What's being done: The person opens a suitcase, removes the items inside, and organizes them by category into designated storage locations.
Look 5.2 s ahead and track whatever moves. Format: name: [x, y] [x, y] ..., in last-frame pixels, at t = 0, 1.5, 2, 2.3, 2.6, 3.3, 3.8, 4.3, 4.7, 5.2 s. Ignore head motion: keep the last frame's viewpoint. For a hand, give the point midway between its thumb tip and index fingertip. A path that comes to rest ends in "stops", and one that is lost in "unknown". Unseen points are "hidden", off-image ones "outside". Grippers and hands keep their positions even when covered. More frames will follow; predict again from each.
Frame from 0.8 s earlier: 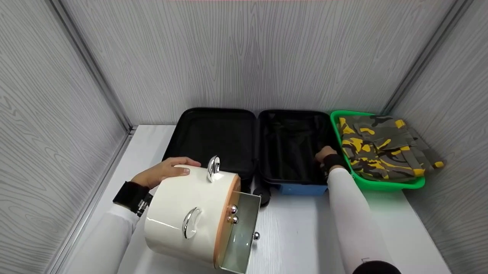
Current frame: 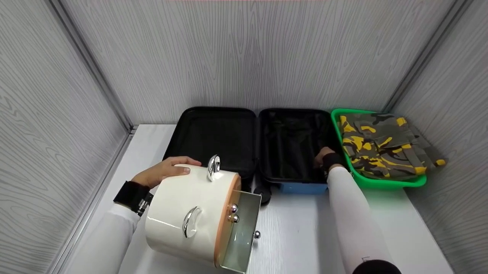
small yellow cosmetic bottles: hidden [246, 213] [239, 237] [241, 237] [240, 238] [239, 233] hidden hidden hidden hidden
left hand: [193, 166] [192, 163] [192, 163] [192, 163] [192, 164] [193, 164] [192, 163] [193, 163] [185, 160] [194, 187]
right hand: [312, 161] [242, 211] [242, 227] [245, 225] [241, 218] [252, 231] [233, 227] [232, 227] [236, 204] [233, 185]

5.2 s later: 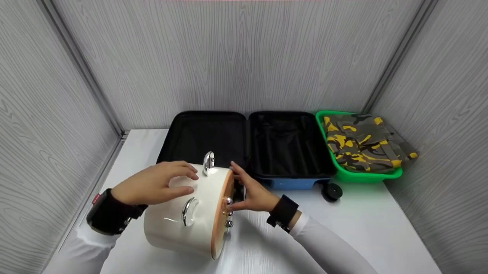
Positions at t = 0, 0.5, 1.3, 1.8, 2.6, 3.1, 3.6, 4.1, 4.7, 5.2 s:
cream cosmetic organizer box with drawers: [189, 210] [184, 213] [159, 216] [141, 220] [126, 217] [106, 206] [102, 182] [111, 162] [118, 147] hidden
left hand: [191, 182] [183, 197] [138, 203] [155, 205] [145, 194] [116, 185] [114, 153] [121, 134] [127, 123] unknown
right hand: [227, 182] [217, 189] [199, 195] [187, 207] [203, 185] [257, 165] [260, 173] stops

